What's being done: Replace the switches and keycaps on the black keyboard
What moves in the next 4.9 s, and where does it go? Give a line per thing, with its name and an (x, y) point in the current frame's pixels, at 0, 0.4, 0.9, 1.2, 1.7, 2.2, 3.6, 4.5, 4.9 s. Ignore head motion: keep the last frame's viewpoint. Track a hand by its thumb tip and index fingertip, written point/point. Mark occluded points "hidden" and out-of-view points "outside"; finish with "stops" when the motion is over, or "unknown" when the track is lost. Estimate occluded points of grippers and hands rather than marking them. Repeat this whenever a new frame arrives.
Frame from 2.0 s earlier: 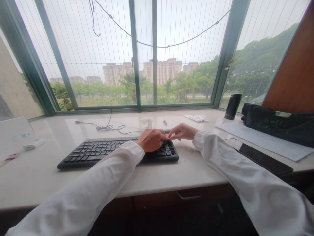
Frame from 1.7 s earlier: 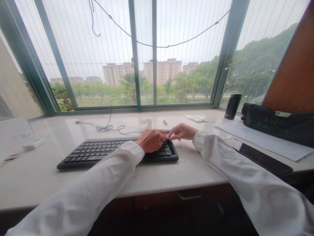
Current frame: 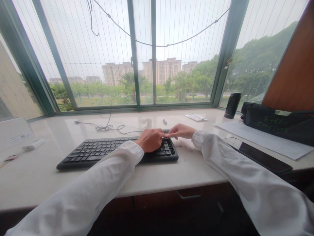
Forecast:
right hand: (167, 137)/(169, 139) (169, 139)/(168, 138) (170, 140)/(168, 138) (169, 140)/(168, 138) (170, 141)/(170, 139) (169, 140)/(169, 139) (169, 134)/(170, 134) (172, 128)/(173, 129) (172, 128)/(173, 129)

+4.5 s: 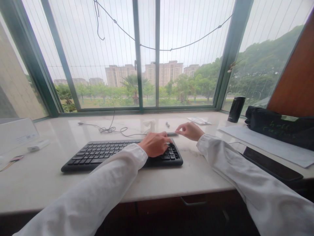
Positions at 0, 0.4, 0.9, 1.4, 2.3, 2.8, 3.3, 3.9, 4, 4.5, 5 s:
black keycap: (167, 123) (167, 123) (167, 123) (167, 123) (167, 123) (166, 123) (165, 122) (169, 128) (170, 131) (172, 137) (176, 144)
left hand: (167, 144)/(173, 142) (167, 142)/(174, 138) (166, 143)/(174, 141) (162, 136)/(166, 133) (156, 137)/(155, 137) (158, 136)/(155, 138) (157, 136)/(156, 138) (163, 135)/(160, 131) (169, 139)/(164, 129) (175, 141)/(171, 138) (177, 144)/(176, 144)
right hand: (176, 132)/(177, 133) (176, 132)/(177, 133) (176, 132)/(177, 133) (176, 131)/(177, 132) (166, 121)/(170, 122) (163, 118)/(165, 118) (165, 120)/(167, 121) unknown

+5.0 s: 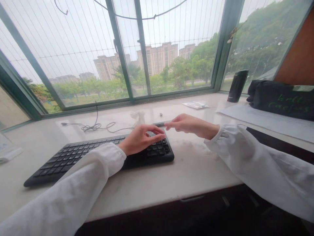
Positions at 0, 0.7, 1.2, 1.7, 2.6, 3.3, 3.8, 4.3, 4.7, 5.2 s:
left hand: (166, 136)/(165, 135) (168, 142)/(164, 140) (165, 141)/(166, 140) (165, 143)/(165, 138) (166, 143)/(167, 141) (164, 141)/(164, 139) (165, 143)/(164, 142) (161, 145)/(165, 144) (164, 143)/(167, 142) (163, 142)/(167, 141)
right hand: (164, 125)/(168, 132) (165, 125)/(167, 131) (165, 125)/(168, 129) (165, 125)/(167, 129) (164, 125)/(168, 129) (165, 126)/(167, 130) (165, 136)/(166, 136) (164, 140)/(166, 137) (167, 138)/(167, 137) (165, 138)/(172, 140)

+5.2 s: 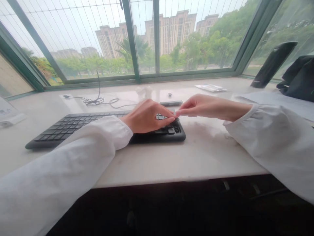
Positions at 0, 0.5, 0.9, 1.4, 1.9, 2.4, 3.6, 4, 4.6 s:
left hand: (173, 120)/(177, 120) (174, 121)/(178, 117) (176, 121)/(178, 116) (172, 121)/(177, 118) (172, 119)/(175, 119) (172, 122)/(175, 121) (168, 124)/(175, 122) (168, 122)/(176, 121) (167, 119)/(175, 118)
right hand: (176, 116)/(181, 120) (176, 116)/(181, 121) (177, 110)/(187, 118) (180, 104)/(180, 110) (179, 105)/(182, 112) (178, 113)/(179, 118) (175, 115)/(174, 116) (175, 122)/(172, 117) (176, 119)/(172, 116)

